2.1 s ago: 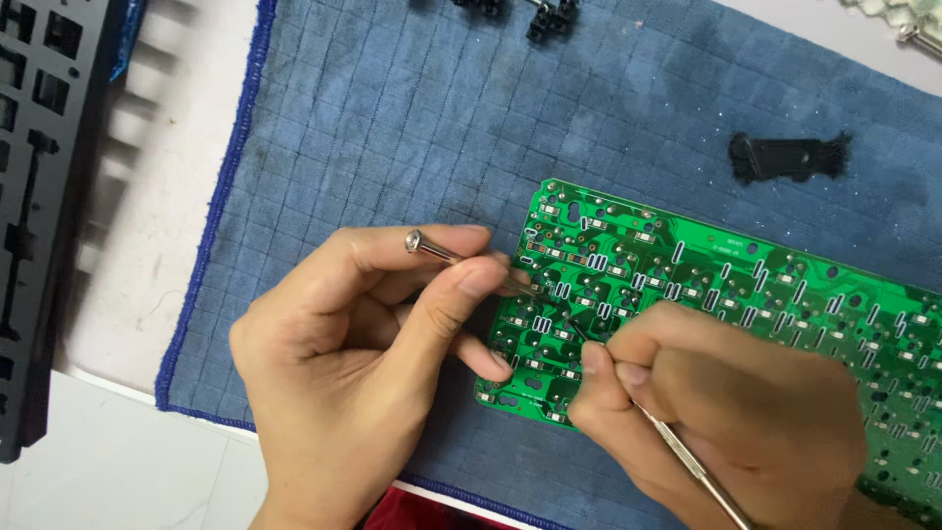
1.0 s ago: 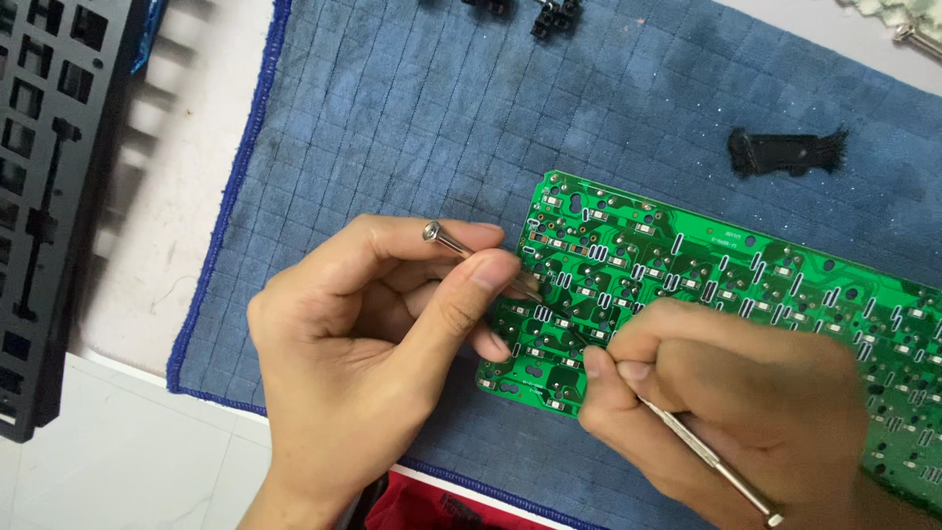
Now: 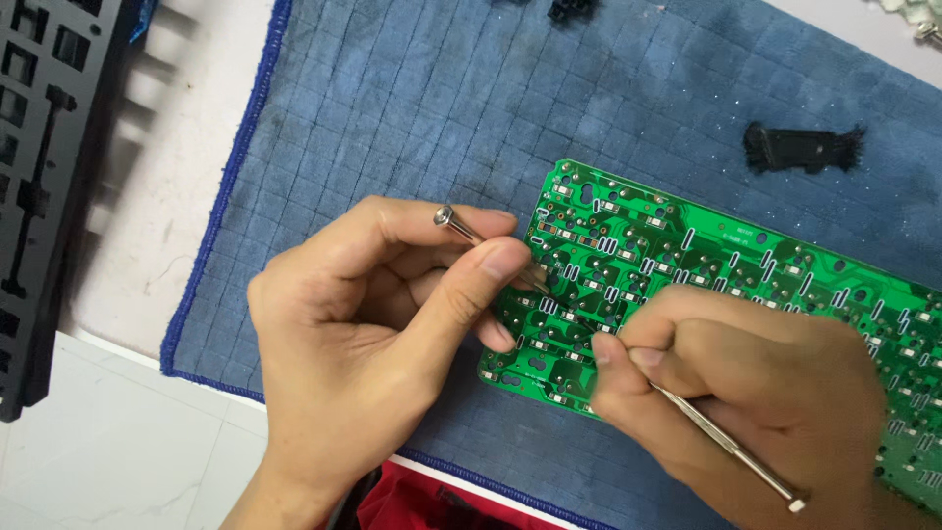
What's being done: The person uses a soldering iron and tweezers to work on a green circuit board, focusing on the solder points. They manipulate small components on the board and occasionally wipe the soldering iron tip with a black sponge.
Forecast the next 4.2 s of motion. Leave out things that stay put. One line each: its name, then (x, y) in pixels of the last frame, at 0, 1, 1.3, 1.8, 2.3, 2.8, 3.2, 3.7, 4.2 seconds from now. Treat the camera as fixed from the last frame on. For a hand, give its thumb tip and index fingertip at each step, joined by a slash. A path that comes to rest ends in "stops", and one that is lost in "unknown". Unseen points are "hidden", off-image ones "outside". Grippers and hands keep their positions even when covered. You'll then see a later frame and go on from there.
silver precision screwdriver: (495, 255) (484, 245) (482, 244) (440, 236) (438, 232) (440, 228) (442, 232) stops
slim silver precision screwdriver: (686, 408) (673, 404) (672, 406) (772, 380) (636, 383) (642, 368) (663, 366) (856, 300) (649, 391)
left hand: (512, 261)/(497, 244) (494, 245)/(476, 232) (495, 243)/(474, 234) (445, 221)/(438, 207) (446, 227)/(428, 213) (455, 226)/(429, 224) (456, 229)/(422, 229) (449, 227)/(414, 237) (456, 233)/(437, 220)
right hand: (594, 351)/(693, 394) (576, 343)/(684, 403) (578, 343)/(685, 403) (650, 312)/(772, 399) (555, 317)/(642, 382) (561, 304)/(661, 372) (572, 298)/(652, 372) (733, 243)/(833, 292) (562, 324)/(654, 387)

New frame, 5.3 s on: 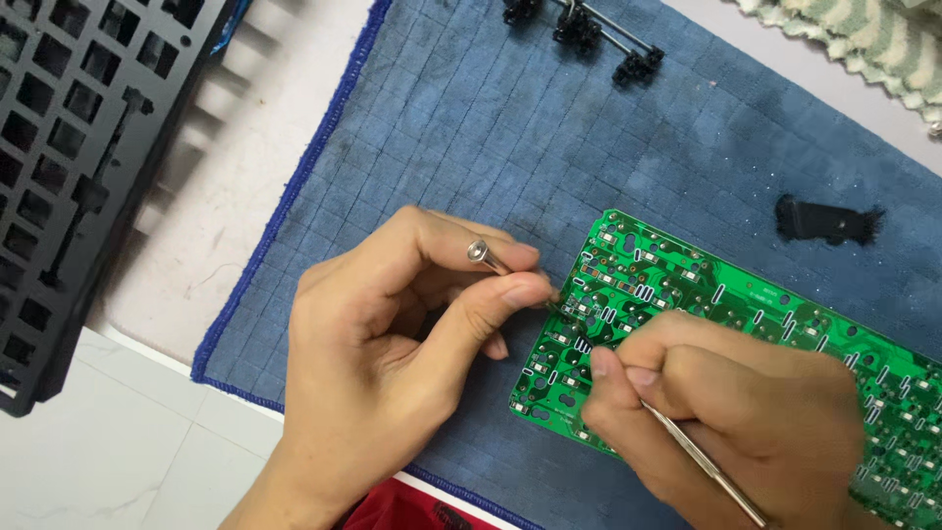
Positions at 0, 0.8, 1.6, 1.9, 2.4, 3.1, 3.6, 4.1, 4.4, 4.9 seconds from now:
slim silver precision screwdriver: (673, 428) (672, 426) (664, 431) (674, 433) (674, 439) (695, 435) (659, 426) (657, 425) (660, 426) (666, 427)
left hand: (538, 288)/(521, 273) (540, 287)/(515, 276) (538, 283)/(510, 282) (540, 284)/(512, 284) (541, 289)/(514, 289) (522, 269)/(490, 271) (526, 281)/(497, 280) stops
right hand: (587, 358)/(688, 427) (595, 359)/(669, 419) (597, 351)/(671, 414) (597, 355)/(686, 419) (601, 355)/(675, 429) (609, 370)/(676, 413) (579, 351)/(667, 414) (578, 360)/(663, 415) (574, 351)/(670, 417) (581, 352)/(676, 422)

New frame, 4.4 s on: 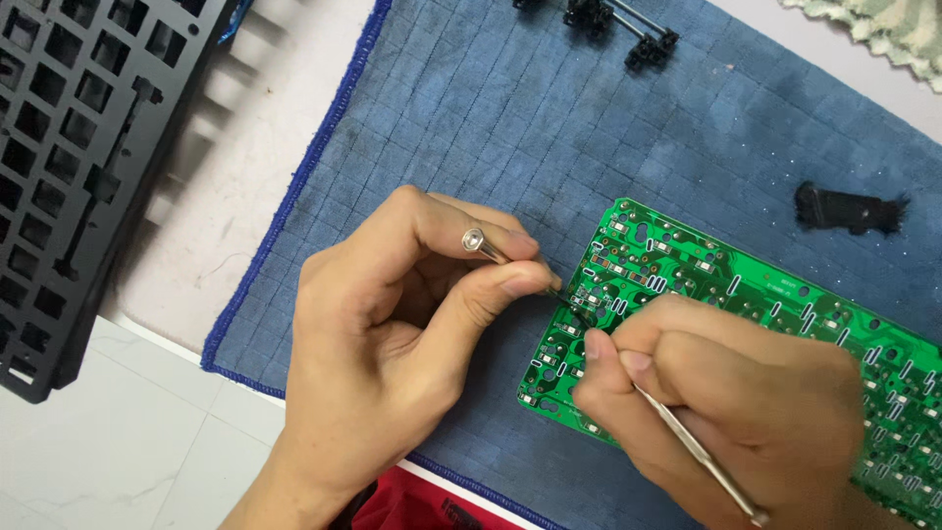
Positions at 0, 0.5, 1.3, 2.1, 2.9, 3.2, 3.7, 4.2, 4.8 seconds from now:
slim silver precision screwdriver: (670, 420) (675, 421) (674, 414) (666, 424) (707, 435) (664, 436) (661, 422) (671, 431) (720, 443)
right hand: (581, 344)/(680, 410) (588, 345)/(685, 415) (590, 337)/(683, 407) (602, 340)/(637, 395) (623, 347)/(703, 424) (613, 358)/(670, 422) (608, 362)/(647, 413) (604, 347)/(652, 417) (630, 366)/(697, 413)

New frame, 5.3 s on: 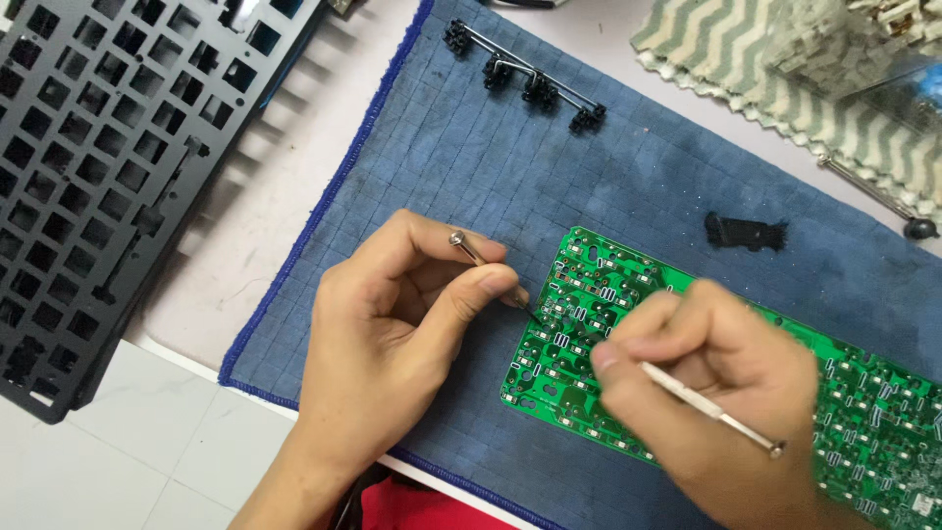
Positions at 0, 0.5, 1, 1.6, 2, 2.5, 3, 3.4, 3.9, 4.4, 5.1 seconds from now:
silver precision screwdriver: (496, 278) (506, 289) (501, 283) (485, 269) (484, 271) (484, 272) (482, 271) (483, 272) (486, 271) (484, 272) (483, 263)
slim silver precision screwdriver: (680, 390) (631, 401) (634, 402) (626, 398) (622, 396) (624, 396) (623, 394) (623, 395) (626, 395) (626, 394) (860, 248)
left hand: (506, 276)/(492, 265) (522, 294)/(498, 288) (515, 287)/(494, 278) (499, 268)/(480, 262) (501, 272)/(482, 266) (499, 275)/(480, 269) (497, 272)/(480, 269) (497, 273)/(480, 269) (498, 274)/(481, 270) (500, 273)/(484, 270) (482, 244)/(490, 234)
right hand: (599, 361)/(654, 374) (557, 358)/(648, 399) (566, 362)/(653, 395) (554, 358)/(636, 392) (550, 358)/(630, 387) (552, 357)/(633, 392) (550, 354)/(626, 393) (553, 354)/(621, 392) (558, 353)/(626, 390) (555, 350)/(617, 387) (745, 256)/(790, 278)

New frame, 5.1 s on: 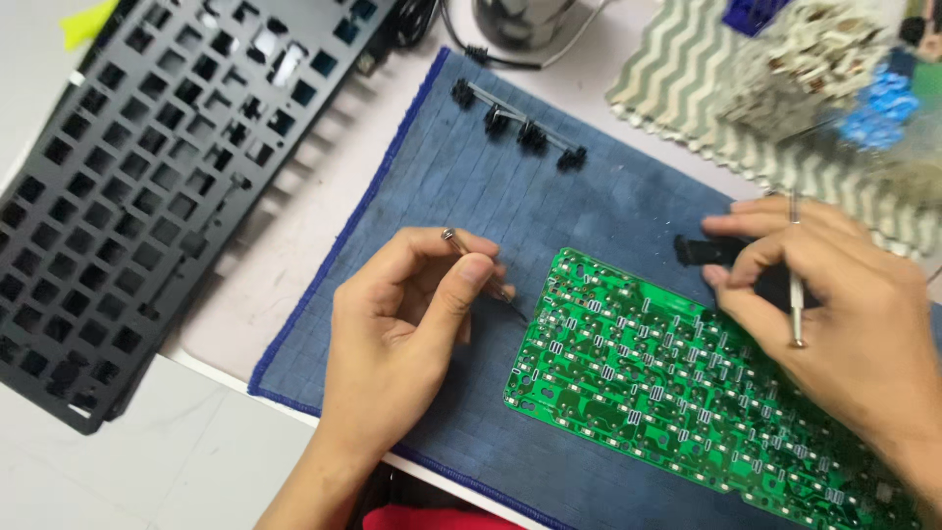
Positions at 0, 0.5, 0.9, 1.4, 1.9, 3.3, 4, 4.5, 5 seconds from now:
silver precision screwdriver: (486, 277) (458, 279) (456, 280) (460, 282) (465, 286) (497, 287) (475, 292) (493, 301) (495, 305)
slim silver precision screwdriver: (795, 262) (651, 355) (594, 375) (685, 331) (692, 326) (652, 376) (612, 401) (627, 430) (623, 416)
frayed black wiping pad: (712, 252) (682, 269) (655, 284) (619, 305) (625, 289) (627, 202) stops
left hand: (485, 260)/(491, 253) (451, 245)/(467, 250) (443, 242)/(463, 242) (453, 246)/(471, 248) (462, 251)/(478, 249) (498, 279)/(506, 263) (475, 282)/(475, 258) (498, 293)/(498, 276) (508, 302)/(505, 289)
right hand: (706, 271)/(743, 289) (645, 382)/(672, 399) (559, 390)/(586, 387) (600, 328)/(707, 383) (604, 303)/(696, 363) (594, 352)/(632, 363) (562, 381)/(605, 394) (568, 388)/(636, 435) (570, 387)/(589, 377)

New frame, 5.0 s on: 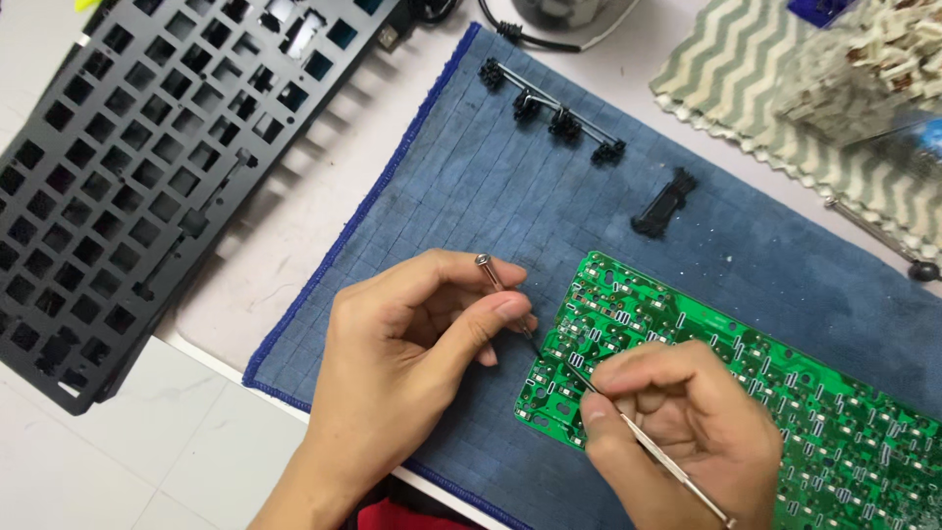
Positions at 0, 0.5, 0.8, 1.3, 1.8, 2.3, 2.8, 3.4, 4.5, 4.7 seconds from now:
slim silver precision screwdriver: (643, 439) (625, 446) (613, 445) (601, 439) (604, 442) (605, 439) (606, 442) (613, 449) stops
left hand: (524, 304)/(522, 289) (516, 297)/(509, 283) (513, 297)/(506, 283) (515, 296)/(502, 289) (517, 299)/(508, 283) (510, 297)/(503, 283) (513, 298)/(504, 282) (514, 300)/(501, 285) stops
right hand: (585, 401)/(607, 392) (560, 389)/(630, 447) (553, 387)/(614, 441) (546, 374)/(615, 444) (551, 381)/(618, 449) (553, 384)/(604, 438) (551, 379)/(618, 447) (549, 390)/(621, 438) stops

